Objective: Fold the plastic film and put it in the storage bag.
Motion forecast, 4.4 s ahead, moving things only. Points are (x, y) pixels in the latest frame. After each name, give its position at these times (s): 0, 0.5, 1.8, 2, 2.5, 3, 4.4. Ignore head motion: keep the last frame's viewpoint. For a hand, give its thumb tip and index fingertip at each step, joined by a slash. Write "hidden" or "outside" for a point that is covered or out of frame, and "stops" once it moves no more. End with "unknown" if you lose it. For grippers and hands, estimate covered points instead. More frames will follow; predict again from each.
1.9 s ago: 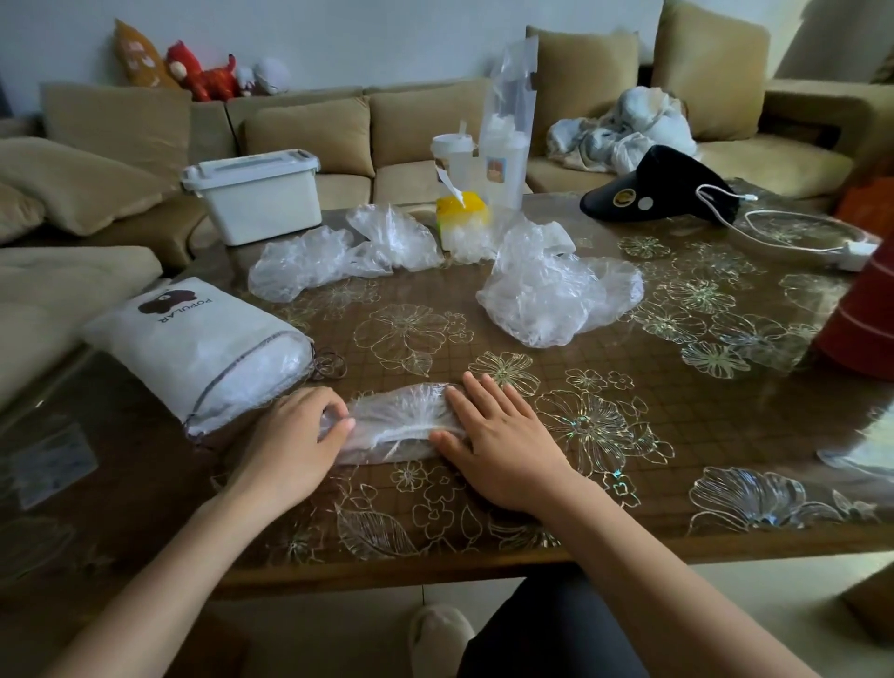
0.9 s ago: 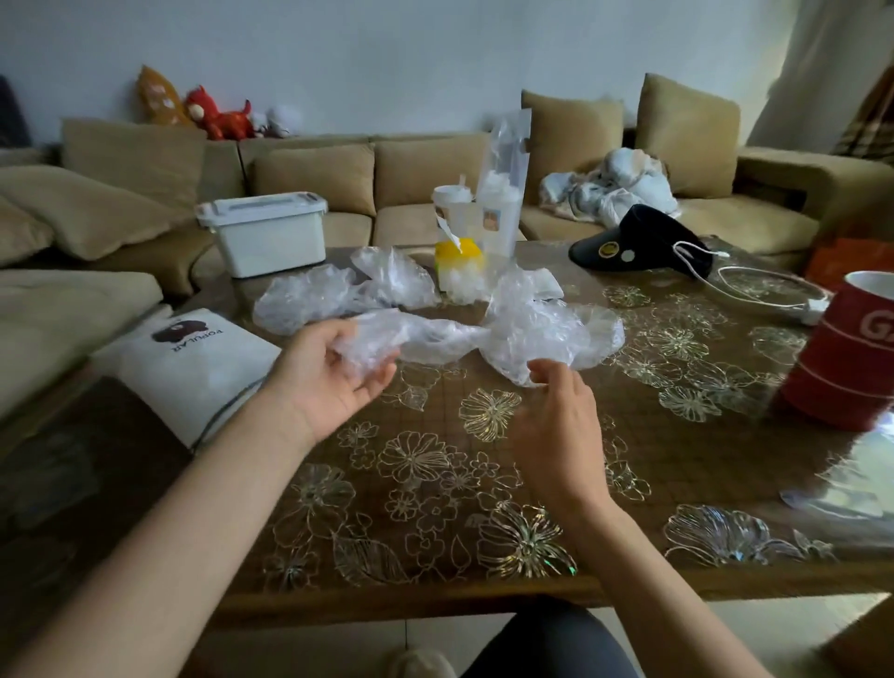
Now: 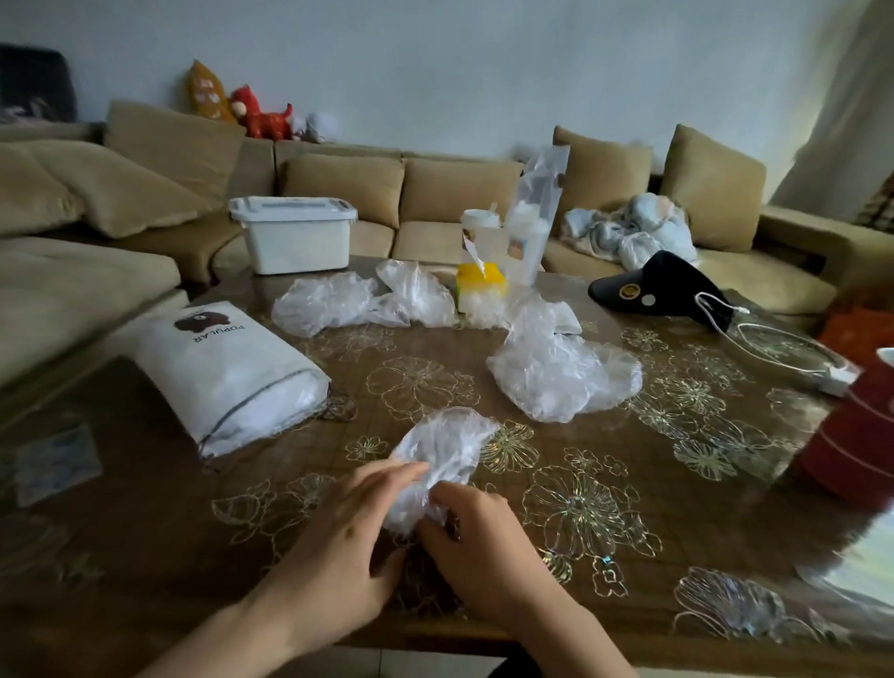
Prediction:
clear plastic film cover: (440, 454) (439, 456) (437, 458) (439, 468) (436, 468) (433, 465) (421, 469)
left hand: (413, 543)/(436, 466) (407, 499)/(409, 507) (428, 496)/(425, 477) (420, 477)/(417, 473) (407, 460)/(404, 484) (398, 454)/(404, 464) (385, 450)/(380, 467)
right hand: (420, 514)/(426, 521) (435, 491)/(449, 527) (446, 485)/(429, 479) (459, 485)/(454, 472) (480, 476)/(481, 446) (434, 503)/(422, 465) (451, 465)/(451, 476)

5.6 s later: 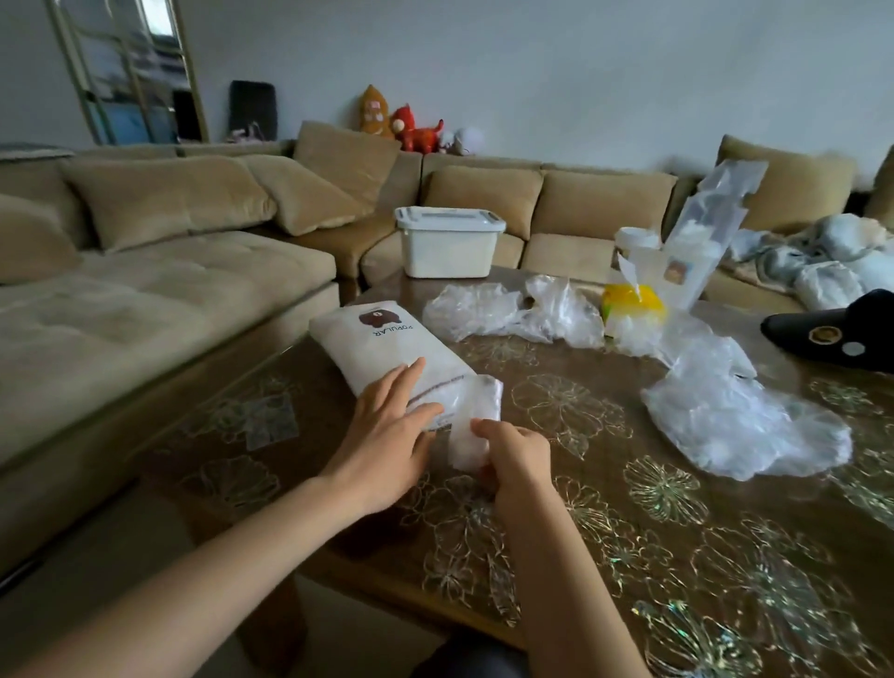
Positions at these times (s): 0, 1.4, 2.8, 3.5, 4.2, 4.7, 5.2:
clear plastic film cover: (474, 421) (438, 410) hidden hidden hidden hidden hidden
clear plastic film cover: (717, 400) (717, 400) (702, 438) (584, 487) (566, 488) (591, 504) (575, 495)
white drawstring storage bag with bear print: (395, 356) (393, 352) (410, 367) stops
left hand: (427, 423)/(441, 389) (426, 423)/(433, 395) (593, 420)/(575, 419) (593, 461)/(594, 449) (533, 422)/(524, 385) (618, 559)/(588, 445) (588, 577)/(589, 487)
right hand: (466, 427)/(469, 432) (466, 381)/(453, 383) (800, 408)/(802, 415) (667, 476)/(640, 478) (638, 493)/(647, 516) (659, 486)/(650, 438) (665, 554)/(632, 513)

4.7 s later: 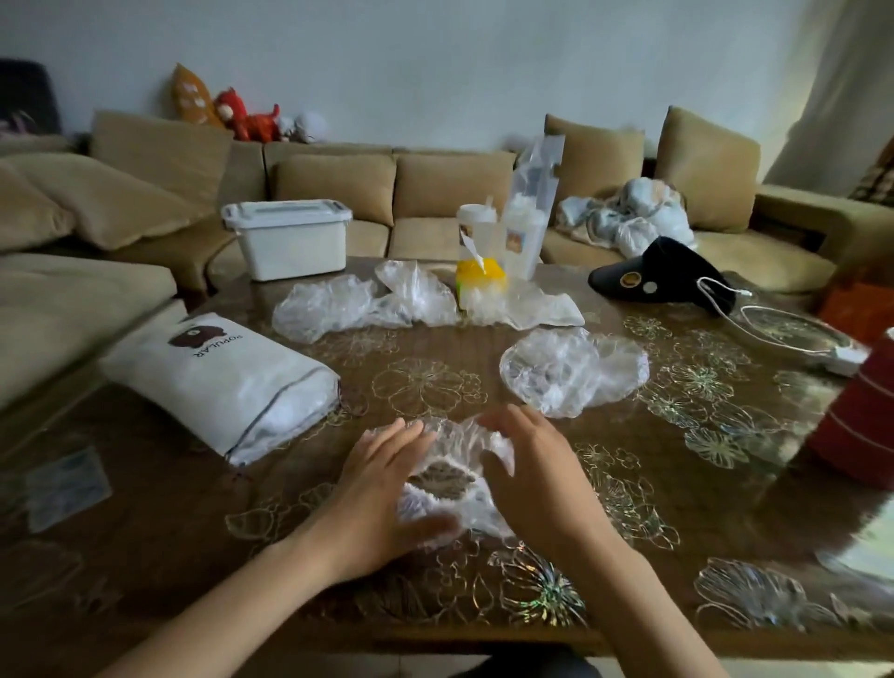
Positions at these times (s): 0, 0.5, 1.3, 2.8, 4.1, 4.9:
clear plastic film cover: (454, 475) (443, 474) (449, 484) (406, 441) (451, 396) (415, 421)
left hand: (467, 526)/(437, 422) (432, 555)/(436, 464) (385, 439)/(372, 483) (404, 414)/(409, 427) (437, 430)/(451, 410) (413, 434)/(426, 430)
right hand: (497, 445)/(486, 402) (513, 505)/(483, 475) (512, 456)/(535, 494) (470, 471)/(466, 373) (457, 420)/(490, 417) (443, 457)/(414, 394)

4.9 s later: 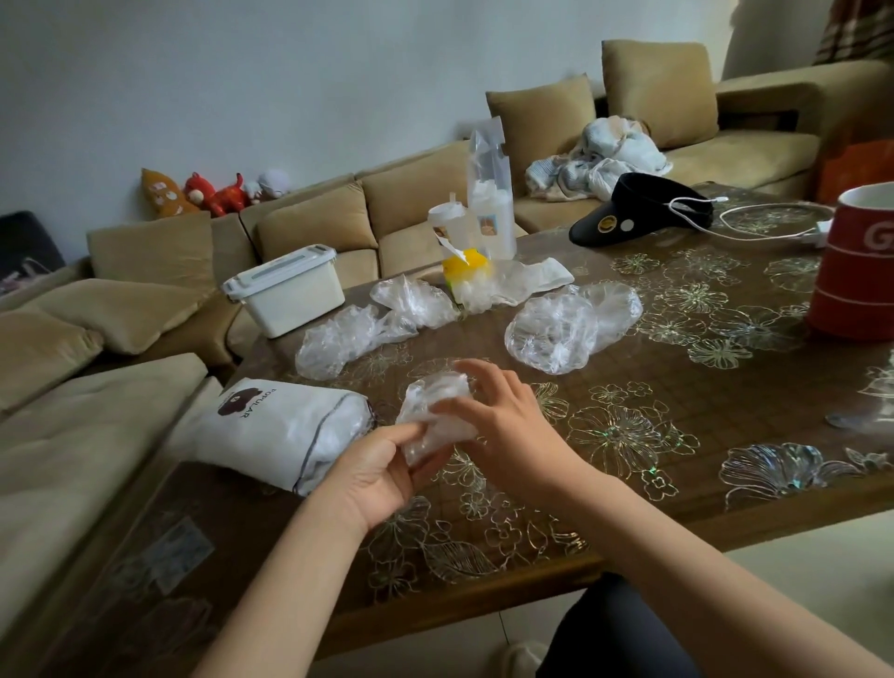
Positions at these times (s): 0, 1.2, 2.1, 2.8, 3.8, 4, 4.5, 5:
clear plastic film cover: (433, 412) (435, 409) (398, 444) (374, 431) (352, 456) hidden hidden hidden
white drawstring storage bag with bear print: (274, 432) (274, 432) (274, 432) (266, 419) (289, 423) (284, 429) (275, 422) (292, 403)
left hand: (437, 425)/(447, 418) (434, 422)/(447, 405) (377, 454)/(383, 431) (317, 443)/(292, 394) (334, 446)/(332, 404) (346, 463)/(327, 426) (343, 442)/(315, 413) (436, 414)/(435, 408)
right hand: (468, 435)/(427, 392) (446, 425)/(453, 412) (434, 450)/(415, 446) (382, 446)/(387, 415) (340, 455)/(333, 444) (368, 419)/(325, 438) (456, 398)/(452, 390) (507, 374)/(522, 365)

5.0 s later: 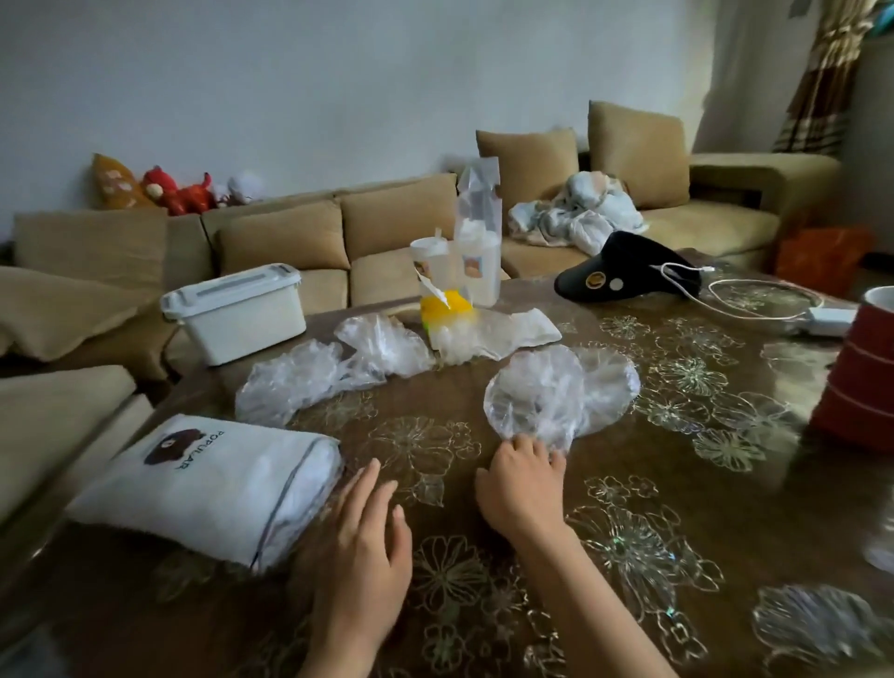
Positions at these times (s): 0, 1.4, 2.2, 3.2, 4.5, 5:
clear plastic film cover: (535, 398) (474, 535) (440, 504) (458, 562) (447, 555) (436, 543)
left hand: (397, 505)/(396, 493) (417, 520)/(410, 516) (315, 480)/(323, 473) (431, 626)/(426, 558) (370, 531)/(369, 537) (350, 521)/(349, 530)
right hand: (487, 456)/(503, 443) (493, 480)/(522, 494) (516, 438)/(534, 484) (499, 565)/(497, 541) (504, 494)/(528, 510) (498, 491)/(519, 496)

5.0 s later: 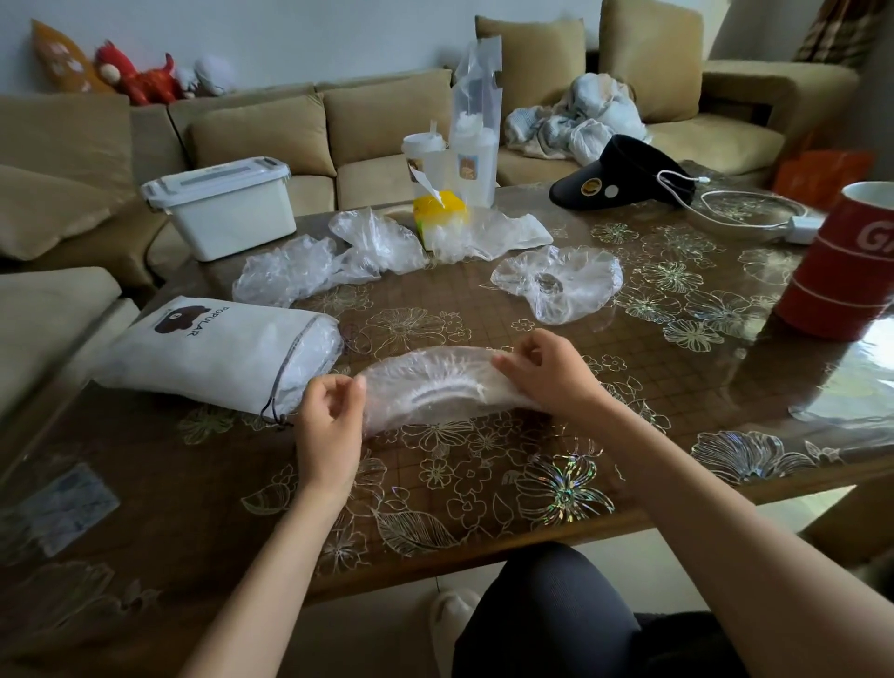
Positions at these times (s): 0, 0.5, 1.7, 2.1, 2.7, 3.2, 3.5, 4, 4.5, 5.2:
clear plastic film cover: (436, 387) (443, 417) (422, 376) (425, 364) (428, 354) (419, 363) (434, 380) (413, 384) (405, 361) (427, 380)
left hand: (359, 375)/(358, 382) (346, 396)/(338, 379) (389, 347)/(450, 380) (424, 392)/(450, 387) (420, 379)/(441, 376) (407, 386)/(432, 366) (438, 390)/(450, 377) (426, 400)/(444, 378) (381, 378)/(418, 362) (431, 401)/(449, 375)
right hand: (490, 355)/(507, 360) (495, 368)/(513, 368) (445, 415)/(422, 400) (437, 414)/(431, 415) (424, 380)/(458, 409) (447, 370)/(455, 384) (456, 377)/(463, 378) (463, 417)/(412, 386) (417, 380)/(425, 382) (438, 404)/(445, 394)

